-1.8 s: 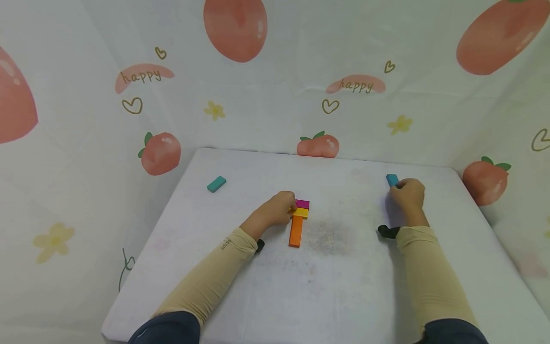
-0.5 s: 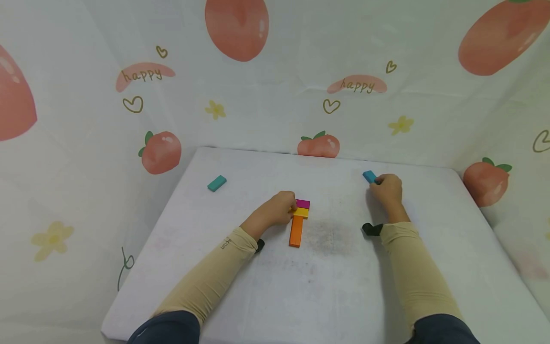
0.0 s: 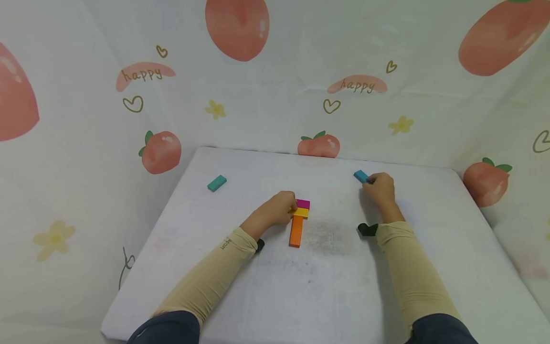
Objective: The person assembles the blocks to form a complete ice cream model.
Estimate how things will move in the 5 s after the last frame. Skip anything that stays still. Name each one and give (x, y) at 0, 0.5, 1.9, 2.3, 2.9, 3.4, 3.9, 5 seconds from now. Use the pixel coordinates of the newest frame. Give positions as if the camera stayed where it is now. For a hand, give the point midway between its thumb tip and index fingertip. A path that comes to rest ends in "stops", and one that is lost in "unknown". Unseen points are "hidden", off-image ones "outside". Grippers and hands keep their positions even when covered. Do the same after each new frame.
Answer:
blue rectangular block: (363, 178) (354, 178) (334, 180) (327, 181) (318, 184) (316, 186) (312, 188) (304, 192)
right hand: (367, 182) (360, 182) (339, 183) (333, 185) (324, 188) (319, 190) (317, 192) (308, 197)

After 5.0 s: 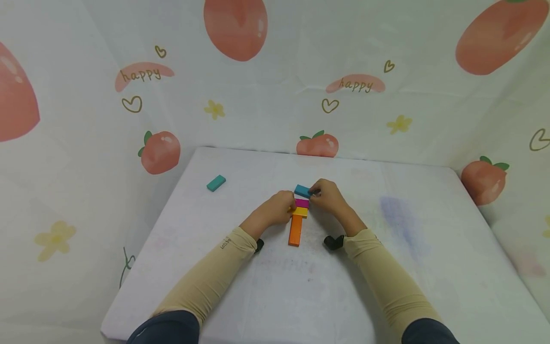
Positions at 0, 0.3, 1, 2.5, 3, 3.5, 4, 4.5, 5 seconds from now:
left hand: (292, 213) (292, 213) (291, 213) (291, 211) (292, 211) (286, 209) (247, 190) (214, 185) (210, 186)
right hand: (307, 196) (306, 197) (306, 198) (303, 201) (301, 209) stops

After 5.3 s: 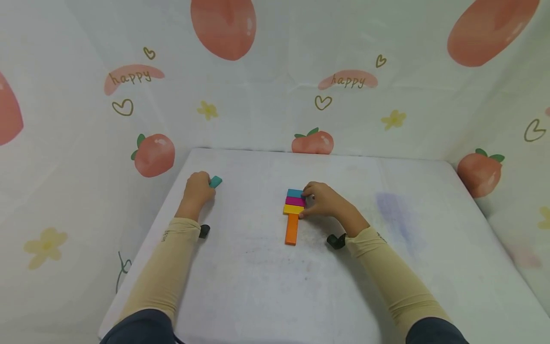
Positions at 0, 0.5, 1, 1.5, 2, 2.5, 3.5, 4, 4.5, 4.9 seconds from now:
teal green rectangular block: (214, 183) (220, 183) (228, 181) (237, 181) (249, 180) (260, 179) (279, 184) (287, 185) stops
left hand: (205, 186) (211, 186) (219, 184) (230, 183) (241, 182) (251, 182) (272, 186) (281, 187) stops

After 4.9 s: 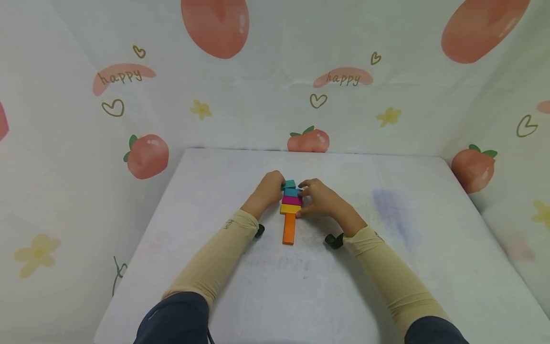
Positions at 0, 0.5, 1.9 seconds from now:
left hand: (281, 187) (285, 188) (289, 195)

